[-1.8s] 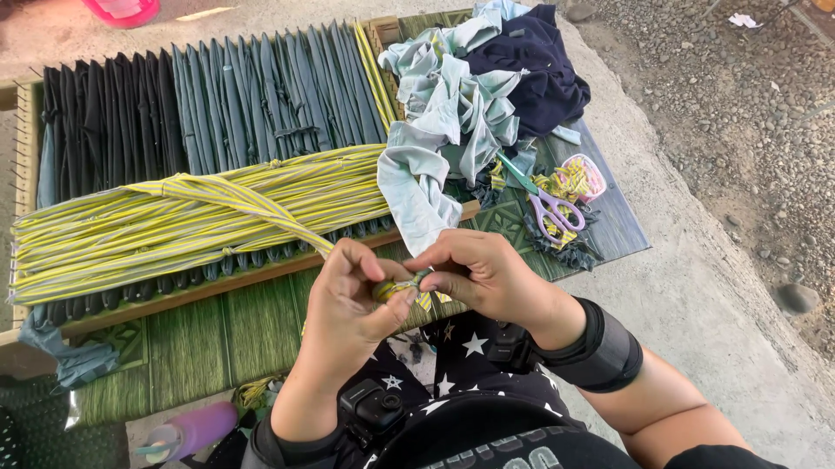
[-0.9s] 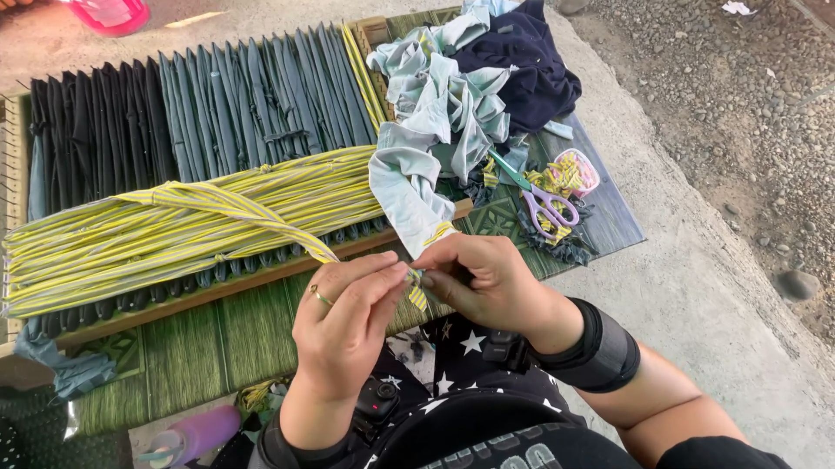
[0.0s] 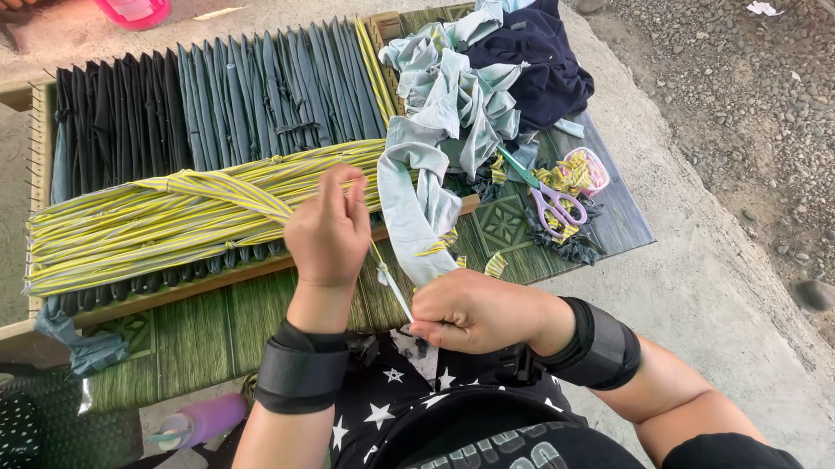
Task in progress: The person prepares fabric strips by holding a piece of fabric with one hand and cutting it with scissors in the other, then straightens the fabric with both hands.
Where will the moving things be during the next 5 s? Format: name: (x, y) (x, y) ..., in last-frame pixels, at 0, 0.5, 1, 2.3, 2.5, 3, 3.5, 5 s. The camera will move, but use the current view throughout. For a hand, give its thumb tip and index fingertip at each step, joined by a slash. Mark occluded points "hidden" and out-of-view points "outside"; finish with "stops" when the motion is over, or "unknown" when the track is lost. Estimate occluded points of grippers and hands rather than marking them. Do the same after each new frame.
scissors with lilac handles: (543, 191) (542, 191) (556, 212) (454, 266) (444, 260) (450, 259) (462, 268) (465, 272)
yellow striped fabric strip: (284, 215) (325, 224) (294, 216) (283, 215) (293, 221) (294, 220) (286, 219) (287, 234)
light blue fabric strip: (417, 215) (426, 195) (414, 204) (409, 192) (410, 191) (415, 190) (415, 196) (407, 194)
left hand: (363, 181)/(350, 174) (386, 285)/(385, 273) (360, 257)/(356, 242) (360, 237)/(353, 230) (387, 237)/(386, 229) (387, 225)/(384, 225) (376, 232)/(372, 221) (400, 264)/(403, 255)
right hand: (418, 334)/(442, 324) (556, 211)/(561, 211) (573, 248)/(578, 244) (468, 324)/(465, 263) (451, 315)/(447, 258) (456, 298)/(466, 279) (470, 315)/(464, 272) (475, 326)/(474, 268)

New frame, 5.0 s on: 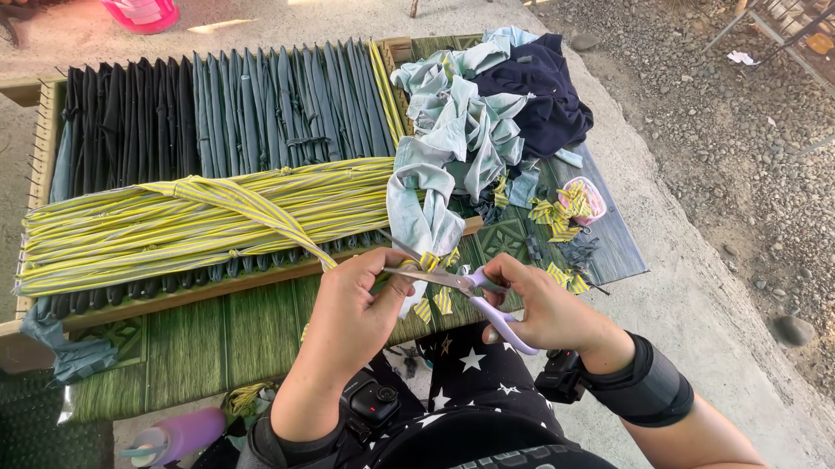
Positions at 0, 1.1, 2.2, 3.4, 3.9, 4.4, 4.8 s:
scissors with lilac handles: (472, 288) (486, 250) (538, 239) stops
yellow striped fabric strip: (303, 241) (305, 241) (215, 296) (219, 279) (223, 252) stops
light blue fabric strip: (421, 208) (421, 211) (433, 239) (309, 259) (347, 310) (289, 322) (277, 303)
left hand: (411, 276)/(413, 268) (412, 269)/(418, 271) (119, 299)/(149, 307) outside (357, 355)/(359, 326) (44, 356)/(98, 347) (233, 291)/(248, 293)
right hand: (479, 342)/(479, 284) (492, 287)/(496, 260) (469, 268)/(469, 273) (570, 189)/(562, 196) (368, 341)/(348, 313) (476, 293)/(452, 291) (402, 320)/(380, 295)

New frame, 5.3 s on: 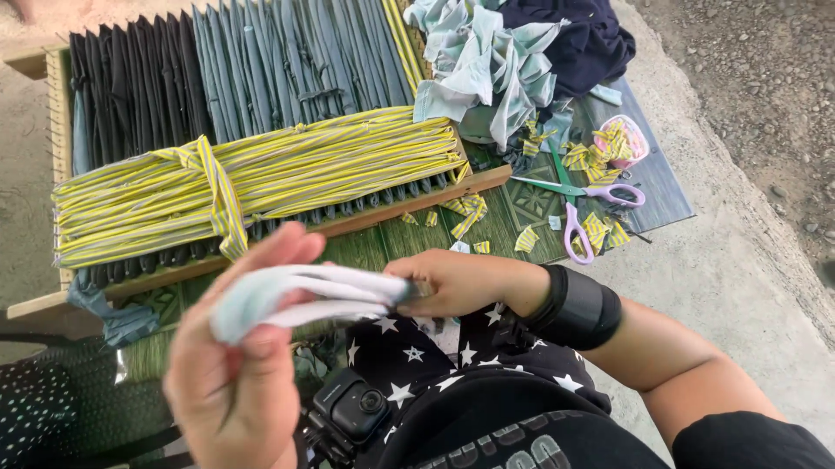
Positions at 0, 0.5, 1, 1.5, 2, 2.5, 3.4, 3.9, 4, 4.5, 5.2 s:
scissors with lilac handles: (577, 195) (577, 195) (577, 195) (577, 195) (577, 195) (575, 195) (502, 240) (488, 302) (483, 301) (486, 299) (484, 291)
light blue fabric strip: (307, 289) (373, 247) (414, 246) (425, 257) (412, 242) (372, 226) (385, 246) (409, 284) (405, 286) (387, 285) (372, 273)
left hand: (269, 327)/(288, 291) (285, 252)/(243, 241) (398, 250)/(388, 247) (420, 252)/(424, 232) (433, 251)/(432, 253) (361, 216)/(374, 201) (378, 236)/(396, 220) (409, 283)/(423, 257) (401, 284)/(414, 250) (381, 273)/(385, 226) (413, 279)/(373, 232)
right hand: (404, 319)/(381, 305) (444, 262)/(423, 264) (486, 251)/(464, 236) (457, 239)/(429, 223) (538, 182)/(533, 156) (592, 216)/(607, 200) (520, 271)/(499, 244) (502, 354)/(483, 299) (498, 352)/(486, 307) (495, 333)/(503, 305) (489, 322)/(500, 303)

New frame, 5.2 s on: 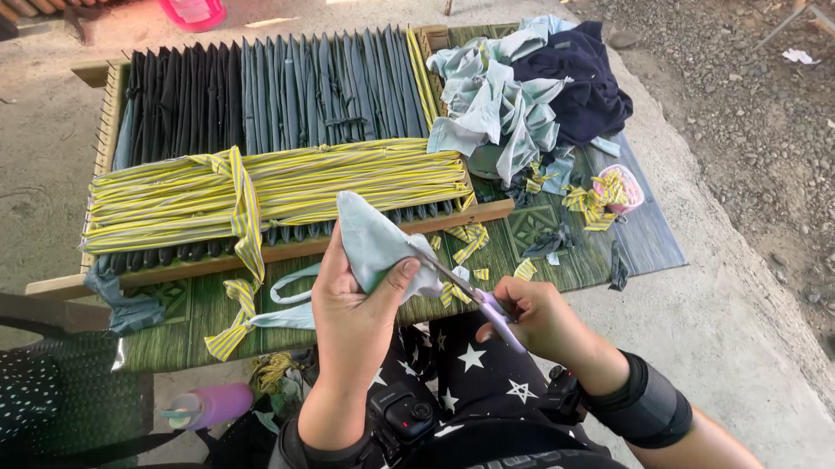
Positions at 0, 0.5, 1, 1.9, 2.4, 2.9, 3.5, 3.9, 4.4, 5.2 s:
scissors with lilac handles: (479, 300) (478, 299) (458, 284) (453, 279) (509, 145) (493, 134) (471, 266) (490, 277) (491, 264) (545, 176)
light blue fabric strip: (378, 250) (376, 263) (378, 243) (390, 254) (376, 275) (372, 271) (369, 268) (389, 273) (379, 259) (330, 292)
light blue fabric strip: (470, 121) (470, 121) (470, 121) (470, 121) (470, 121) (472, 103) (442, 179) (442, 179) (442, 179) (470, 216)
left hand: (414, 259)/(384, 216) (363, 249)/(363, 243) (376, 243)/(366, 221) (397, 252)/(350, 196) (340, 253)/(352, 247) (362, 264)/(361, 248) (345, 279)/(350, 210) (380, 254)/(378, 214) (361, 235)/(357, 223) (425, 280)/(420, 267)
right hand: (481, 333)/(493, 316) (485, 327)/(496, 312) (467, 318)/(473, 302) (455, 327)/(468, 307) (527, 187)/(555, 166) (513, 169)/(537, 164) (493, 302)/(487, 284) (507, 313)/(503, 303) (507, 300)/(503, 287) (481, 252)/(503, 226)

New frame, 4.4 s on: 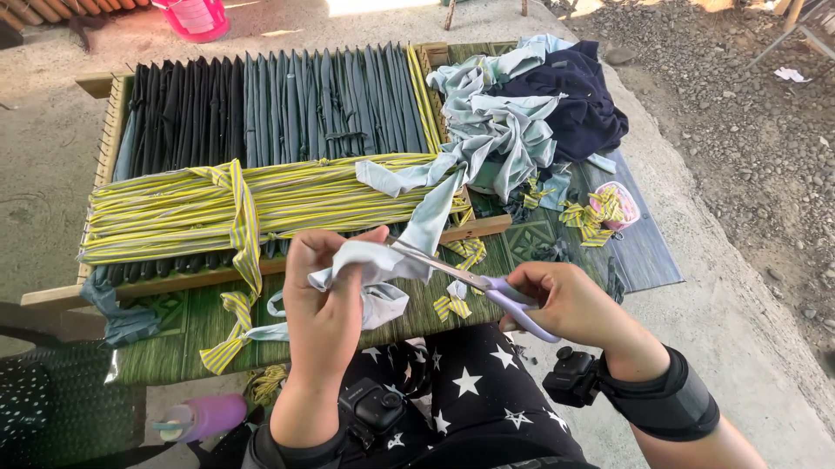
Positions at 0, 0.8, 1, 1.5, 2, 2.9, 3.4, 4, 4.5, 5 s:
scissors with lilac handles: (484, 285) (530, 202) (483, 215) (472, 337) (522, 196) (479, 329) (476, 331) (474, 325) (467, 326) (473, 328)
light blue fabric strip: (370, 280) (321, 313) (320, 316) (290, 325) (318, 322) (280, 327) (284, 324) (284, 324) (274, 328) (270, 329)
light blue fabric strip: (438, 198) (464, 235) (433, 262) (403, 337) (434, 309) (394, 277) (397, 275) (396, 274) (394, 279) (383, 281)
left hand: (353, 256)/(349, 245) (418, 301)/(414, 287) (454, 311)/(446, 271) (361, 297)/(401, 276) (437, 336)/(432, 324) (348, 264)/(377, 261) (363, 266)/(391, 263) (400, 281)/(398, 267) (359, 260)/(375, 248) (334, 261)/(346, 236)
right hand: (501, 320)/(498, 306) (473, 273)/(496, 247) (437, 291)/(458, 264) (486, 397)/(439, 346) (464, 277)/(465, 239) (487, 381)/(478, 342) (483, 380)/(483, 351) (482, 378)/(485, 349) (468, 378)/(472, 345) (481, 376)/(482, 348)

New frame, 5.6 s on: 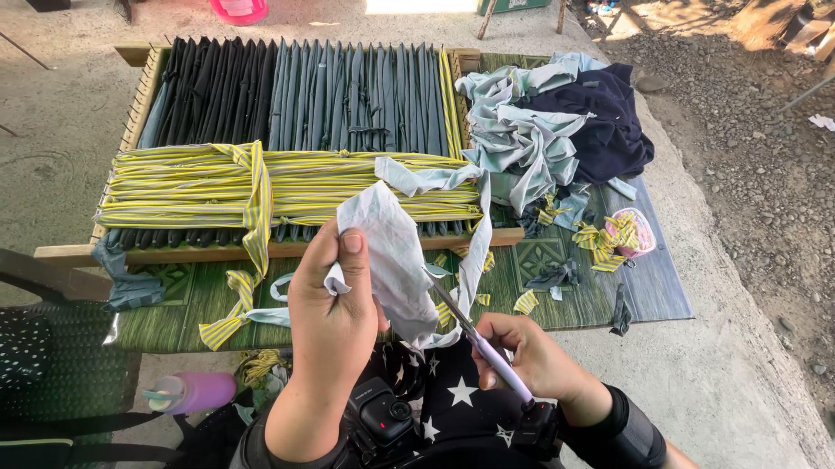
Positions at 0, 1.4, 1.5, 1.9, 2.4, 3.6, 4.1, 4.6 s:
scissors with lilac handles: (474, 335) (467, 315) (467, 318) (454, 315) (401, 192) (365, 168) stops
light blue fabric strip: (279, 300) (298, 303) (298, 304) (293, 306) (276, 295) (298, 308) (293, 309) (290, 305)
light blue fabric strip: (397, 264) (410, 272) (415, 275) (405, 284) (382, 317) (435, 309) stops
left hand: (357, 238)/(373, 227) (435, 296)/(410, 233) (436, 301)/(409, 229) (427, 310)/(417, 257) (367, 287)/(365, 246) (405, 325)/(402, 275) (406, 319)/(386, 289) (380, 299)/(379, 292)
right hand: (474, 384)/(481, 358) (466, 368)/(483, 350) (466, 370)/(480, 350) (457, 363)/(469, 345) (407, 242)/(416, 226) (414, 296)/(411, 291) (421, 306)/(420, 286) (407, 323)/(401, 307)

